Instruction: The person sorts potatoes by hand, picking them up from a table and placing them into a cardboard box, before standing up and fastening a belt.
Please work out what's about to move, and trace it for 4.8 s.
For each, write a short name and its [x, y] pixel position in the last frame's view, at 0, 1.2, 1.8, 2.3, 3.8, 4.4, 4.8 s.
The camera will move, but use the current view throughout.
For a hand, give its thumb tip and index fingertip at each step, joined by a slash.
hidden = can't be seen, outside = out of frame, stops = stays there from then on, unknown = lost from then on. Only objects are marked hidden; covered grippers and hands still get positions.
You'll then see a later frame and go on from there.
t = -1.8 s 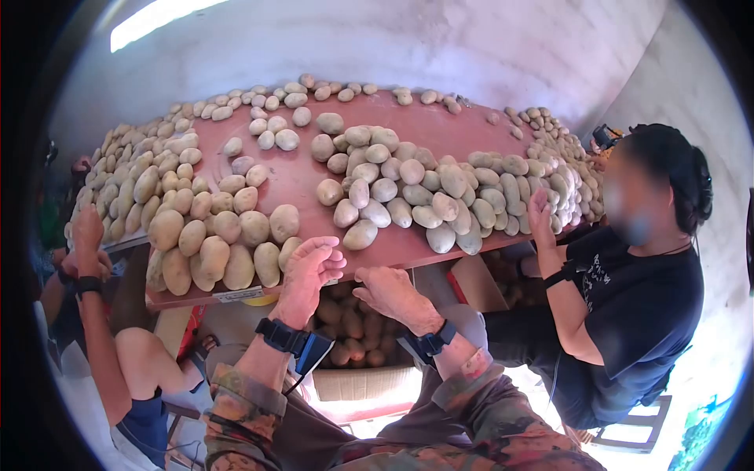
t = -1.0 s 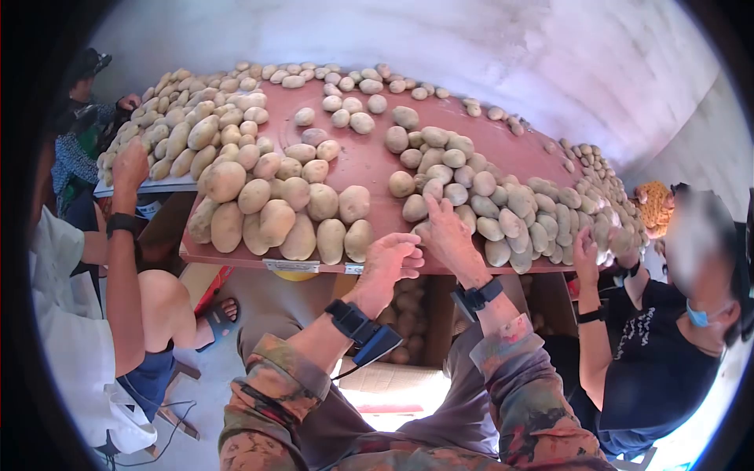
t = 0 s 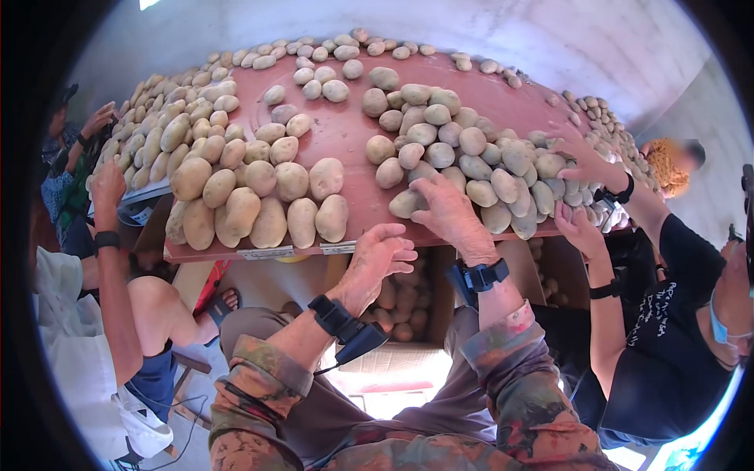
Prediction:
oval greenish potato: [408, 204] [350, 185] [282, 207] stops
left hand: [402, 239]/[405, 231] [359, 198]/[349, 174] [296, 224]/[289, 195] [294, 232]/[291, 189] [267, 175]/[257, 152] [218, 168]/[211, 152] [214, 169]/[208, 152]
right hand: [419, 215]/[418, 190] [366, 207]/[366, 178] [370, 239]/[362, 224] [374, 244]/[369, 231] [393, 289]/[394, 277] [352, 277]/[354, 255] [355, 284]/[353, 256]

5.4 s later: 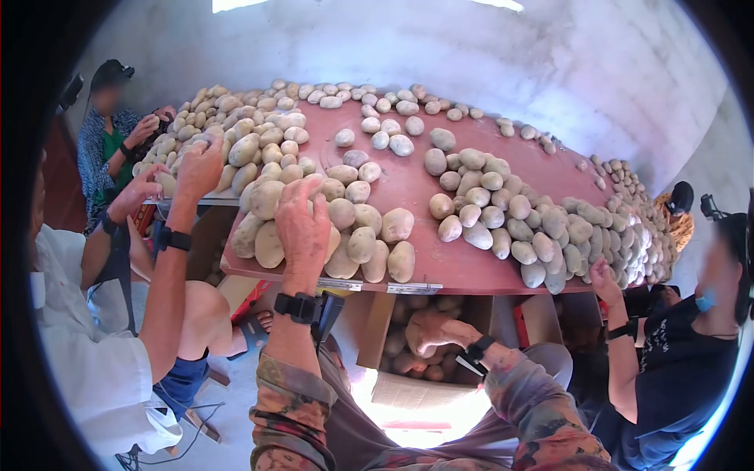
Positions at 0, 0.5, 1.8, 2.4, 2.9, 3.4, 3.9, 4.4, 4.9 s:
large tan potato: [421, 338] [421, 245] [385, 180] stops
oblong brown potato: hidden hidden hidden hidden hidden hidden hidden [433, 356] [422, 223]
left hand: [320, 197]/[317, 181] [323, 195]/[320, 181] [355, 204]/[354, 189] [373, 208]/[374, 195] [367, 206]/[366, 194] [373, 204]/[375, 198] [374, 207]/[373, 197] [368, 201]/[368, 192] [351, 197]/[351, 187]
right hand: [422, 352]/[412, 325] [420, 257]/[411, 220] [407, 187]/[398, 177] [387, 170]/[378, 170] [412, 258]/[405, 255] [441, 317]/[445, 316] [441, 342]/[435, 330] [437, 359]/[430, 346] [428, 230]/[428, 209]

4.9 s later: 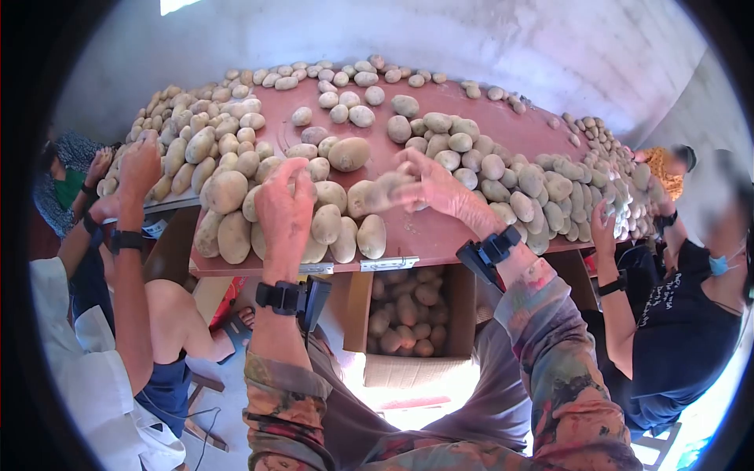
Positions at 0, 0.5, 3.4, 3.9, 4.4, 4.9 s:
oblong brown potato: [386, 192] [377, 159] [451, 225] hidden hidden hidden
left hand: [304, 173]/[304, 163] [315, 172]/[315, 163] [565, 371]/[559, 380] [545, 445]/[548, 437] outside outside
right hand: [393, 198]/[391, 177] [378, 170]/[386, 149] [505, 167]/[496, 161] [605, 307]/[605, 289] [545, 451]/[545, 439] outside

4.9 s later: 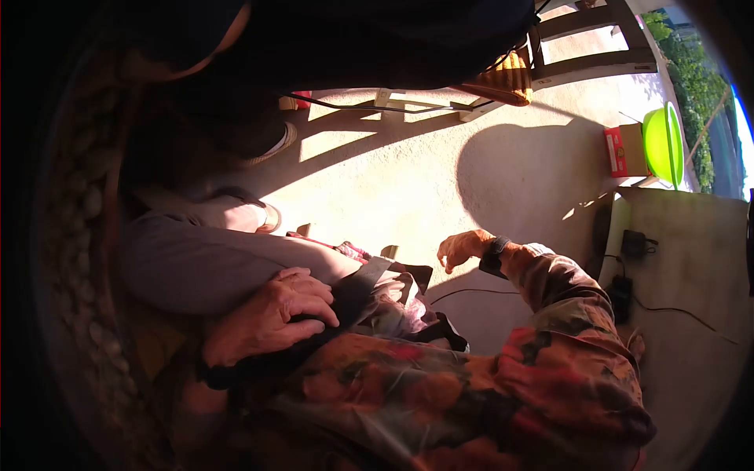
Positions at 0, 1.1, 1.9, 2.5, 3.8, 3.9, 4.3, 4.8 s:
thin black cable: [469, 291] [469, 291] hidden hidden [487, 289] [443, 294] [300, 319] [267, 297]
left hand: [318, 333]/[330, 325] [319, 311]/[330, 293] [319, 295]/[330, 272] [273, 301]/[281, 280] [204, 317]/[210, 295] [201, 318]/[207, 296] [198, 332]/[203, 309] [174, 351]/[181, 329]
right hand: [450, 274]/[446, 266] [483, 329]/[481, 320] [430, 345]/[430, 339] [443, 327]/[442, 322] [488, 336]/[493, 334] [496, 333]/[505, 328] [453, 314]/[450, 313] [377, 286]/[355, 293]

